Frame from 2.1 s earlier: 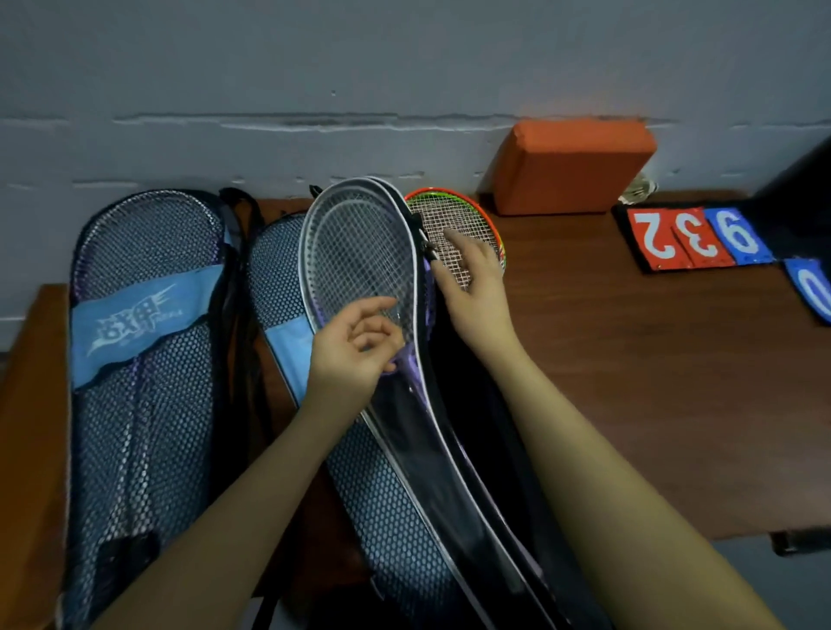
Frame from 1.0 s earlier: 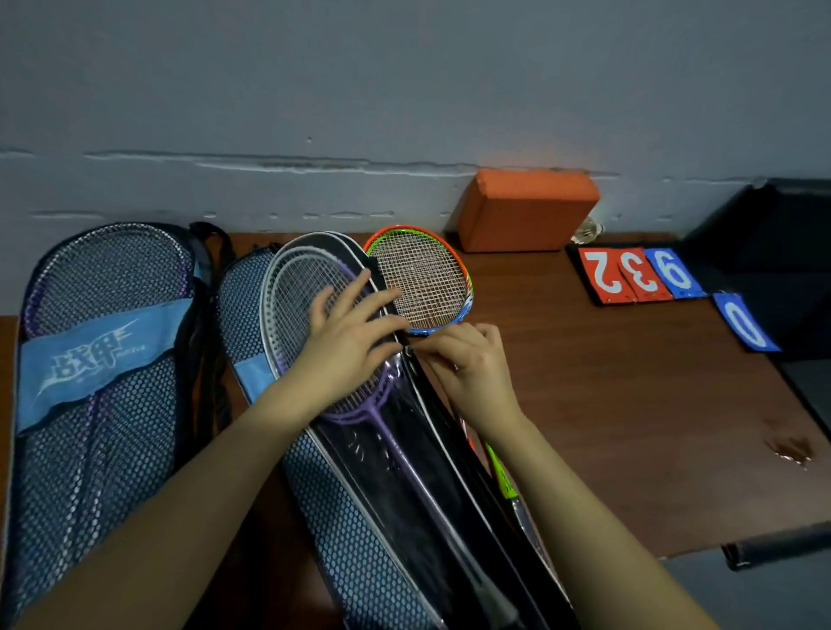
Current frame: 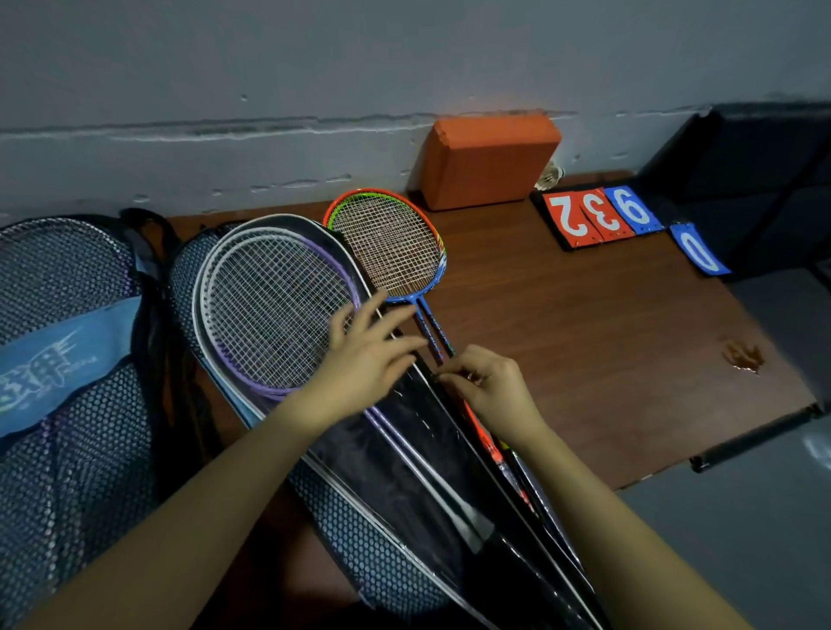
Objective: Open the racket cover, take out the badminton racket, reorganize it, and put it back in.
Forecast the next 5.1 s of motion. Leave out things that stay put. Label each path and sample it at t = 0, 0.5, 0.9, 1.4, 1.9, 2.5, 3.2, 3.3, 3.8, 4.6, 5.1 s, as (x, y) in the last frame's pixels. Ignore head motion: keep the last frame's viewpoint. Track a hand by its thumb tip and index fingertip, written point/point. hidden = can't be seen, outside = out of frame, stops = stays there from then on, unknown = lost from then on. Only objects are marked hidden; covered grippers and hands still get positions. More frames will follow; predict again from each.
clear black racket cover with purple rackets: (361, 409) (377, 408) (385, 434) (408, 430) (422, 422) (438, 408) (410, 390) (402, 389) (394, 420) (328, 482) (26, 574)
left hand: (412, 358)/(424, 341) (417, 337)/(417, 337) (447, 397)/(454, 379) (494, 418)/(496, 417) (530, 428)/(535, 407) (557, 419)/(555, 416) (505, 477)/(459, 446) (502, 480)/(445, 455) (468, 499)/(420, 474) (362, 621)/(320, 581) outside
right hand: (442, 376)/(435, 373) (472, 405)/(467, 405) (512, 472)/(505, 471) (537, 462)/(536, 464) (605, 485)/(614, 499) (648, 500)/(669, 519) (559, 447)/(552, 402) (543, 439)/(535, 393) (515, 486)/(503, 436) (454, 580)/(424, 519) outside/(91, 607)

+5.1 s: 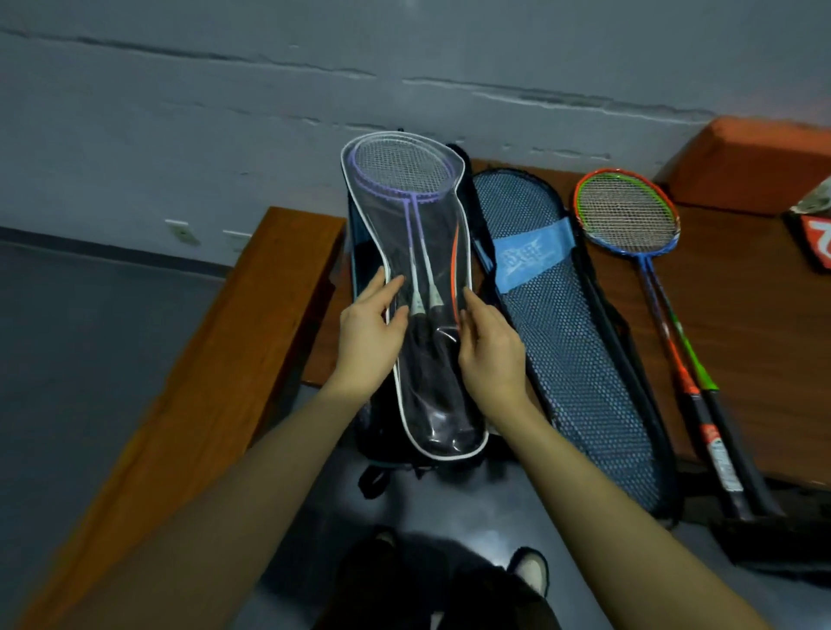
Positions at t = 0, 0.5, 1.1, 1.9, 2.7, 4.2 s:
clear black racket cover with purple rackets: (418, 273) (396, 274) stops
blue mesh racket cover: (561, 318) (561, 318) (561, 318) (561, 318) (565, 313) (587, 302)
left hand: (404, 307)/(400, 270) (371, 325)/(354, 297) (387, 326)/(379, 302) (514, 326)/(516, 304) (613, 301)/(594, 284) (594, 251)/(591, 220)
right hand: (464, 317)/(467, 284) (425, 315)/(440, 285) (427, 321)/(433, 297) (572, 331)/(573, 317) (624, 332)/(619, 326) (619, 275)/(621, 275)

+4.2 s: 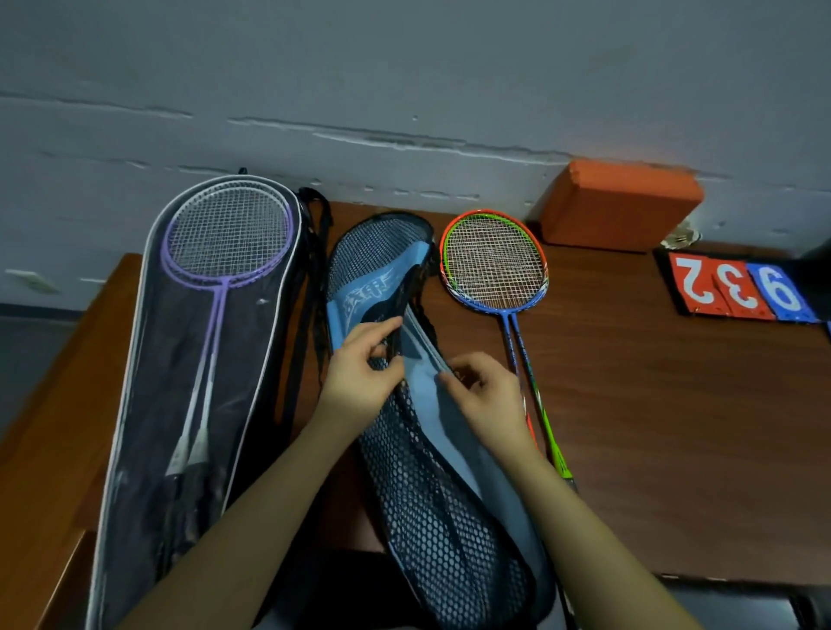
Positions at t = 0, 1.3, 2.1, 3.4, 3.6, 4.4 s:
blue mesh racket cover: (413, 403) (418, 387) (421, 400) (420, 385) (417, 380) (430, 382)
pair of orange and green badminton rackets: (522, 370) (521, 373) (527, 390) (514, 373) (521, 373) (522, 386)
left hand: (403, 353)/(400, 313) (423, 358)/(426, 329) (428, 364)/(427, 331) (425, 357)/(423, 322) (419, 356)/(416, 321) (446, 352)/(442, 318)
right hand: (441, 373)/(445, 371) (525, 393)/(525, 376) (538, 422)/(534, 404) (516, 384)/(521, 359) (528, 387)/(526, 361) (529, 408)/(531, 372)

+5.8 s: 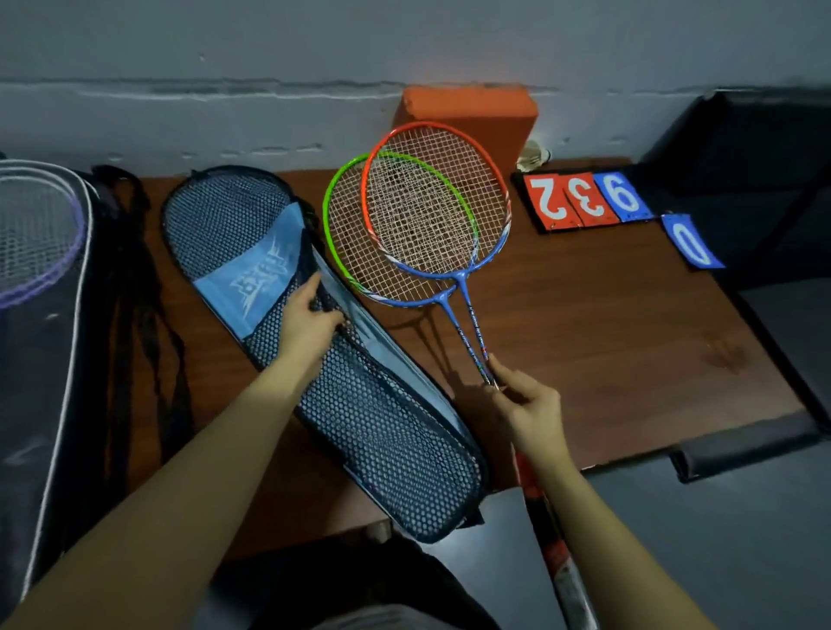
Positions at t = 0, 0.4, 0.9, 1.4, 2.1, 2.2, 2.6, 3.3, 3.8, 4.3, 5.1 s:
blue mesh racket cover: (322, 348) (321, 345) (322, 350) (310, 364) (295, 380) (304, 385) (287, 350) (285, 350) (308, 383) (317, 395) (329, 417)
pair of orange and green badminton rackets: (484, 370) (473, 380) (453, 406) (430, 408) (392, 409) (379, 397) (339, 355) (345, 359) (370, 390) (379, 397) (381, 404)
left hand: (342, 311)/(319, 268) (329, 297)/(301, 254) (343, 298)/(330, 251) (346, 330)/(339, 278) (335, 352)/(328, 323) (340, 364)/(333, 335) (308, 344)/(304, 315) (334, 371)/(311, 336) (418, 519)/(408, 487) (448, 539)/(423, 507) (422, 567)/(424, 575)
right hand: (488, 391)/(489, 356) (476, 401)/(475, 371) (469, 434)/(461, 400) (456, 442)/(440, 406) (404, 443)/(393, 418) (389, 429)/(381, 402) (343, 388)/(344, 353) (381, 406)/(374, 388) (488, 585)/(470, 506) (494, 574)/(481, 522) (468, 563)/(457, 516)

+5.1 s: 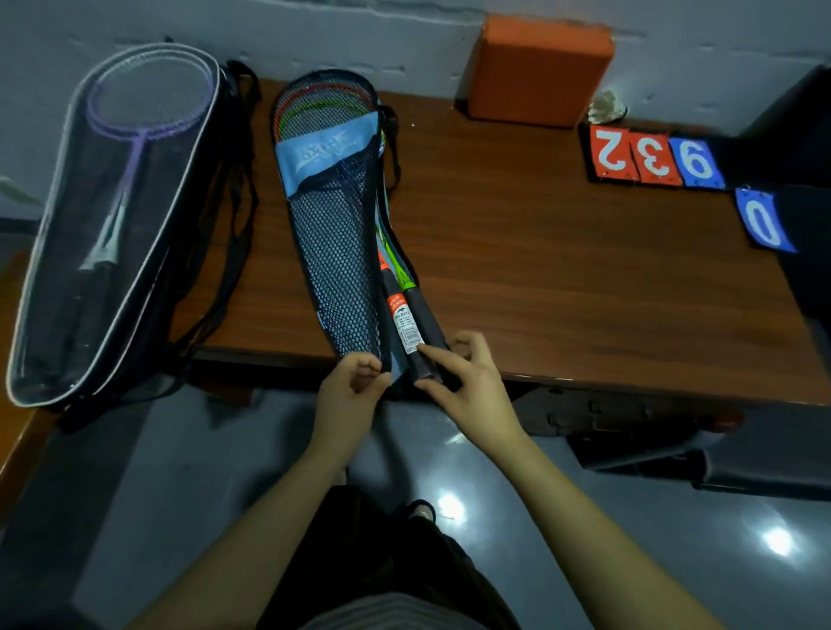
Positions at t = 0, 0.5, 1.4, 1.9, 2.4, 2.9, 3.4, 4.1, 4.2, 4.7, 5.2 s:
blue mesh racket cover: (340, 227) (318, 228) (297, 222) (294, 219) (310, 225) (364, 230) (372, 218) (354, 201) (354, 202) (351, 189) (354, 188)
pair of orange and green badminton rackets: (382, 231) (339, 222) (307, 217) (295, 212) (310, 215) (369, 226) (379, 219) (365, 205) (365, 206) (358, 195) (367, 195)
left hand: (385, 377)/(382, 371) (356, 366)/(353, 360) (326, 363)/(320, 356) (322, 349)/(317, 341) (343, 348)/(346, 339) (409, 350)/(416, 320) (419, 307)/(415, 283) (364, 148)/(365, 134) (365, 154)/(365, 149) (370, 123)/(361, 115) (346, 126)/(349, 99)
right hand: (421, 380)/(423, 345) (392, 394)/(396, 345) (343, 385)/(364, 345) (350, 354)/(370, 335) (385, 344)/(387, 327) (451, 353)/(461, 334) (464, 311)/(474, 296) (384, 162)/(398, 156) (383, 167)/(392, 164) (374, 156)/(368, 146) (371, 115)/(374, 107)

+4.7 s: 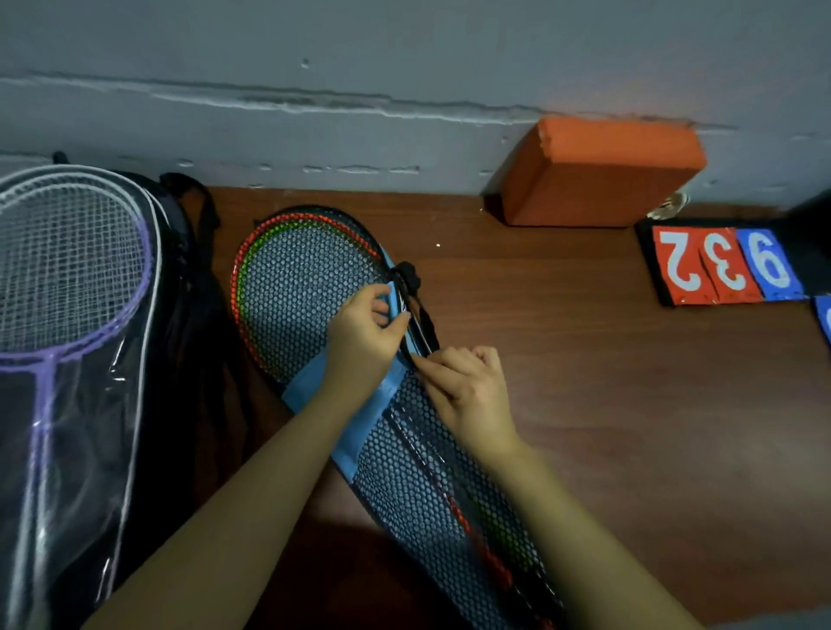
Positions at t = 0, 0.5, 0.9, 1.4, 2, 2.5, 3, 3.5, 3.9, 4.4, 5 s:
blue mesh racket cover: (400, 426) (424, 469) (430, 480) (430, 482) (433, 488) (430, 495) (429, 498) (425, 495) (422, 506) (407, 475) (431, 511)
pair of orange and green badminton rackets: (413, 435) (446, 482) (449, 490) (440, 504) (445, 505) (443, 514) (442, 518) (454, 519) (446, 532) (430, 495) (447, 521)
left hand: (409, 310)/(389, 288) (398, 374)/(397, 326) (397, 395)/(397, 342) (384, 414)/(397, 365) (393, 417)/(405, 366) (389, 439)/(397, 382) (389, 443)/(399, 393) (398, 349)/(411, 324) (400, 351)/(413, 344) (368, 296)/(371, 287) (435, 390)/(440, 385)
right hand: (426, 369)/(413, 351) (430, 341)/(425, 312) (416, 334)/(427, 303) (408, 324)/(420, 310) (413, 343)/(419, 305) (418, 355)/(405, 331) (417, 352)/(413, 338) (426, 353)/(425, 339) (438, 361)/(438, 355) (469, 406)/(468, 408) (474, 420)/(474, 421)

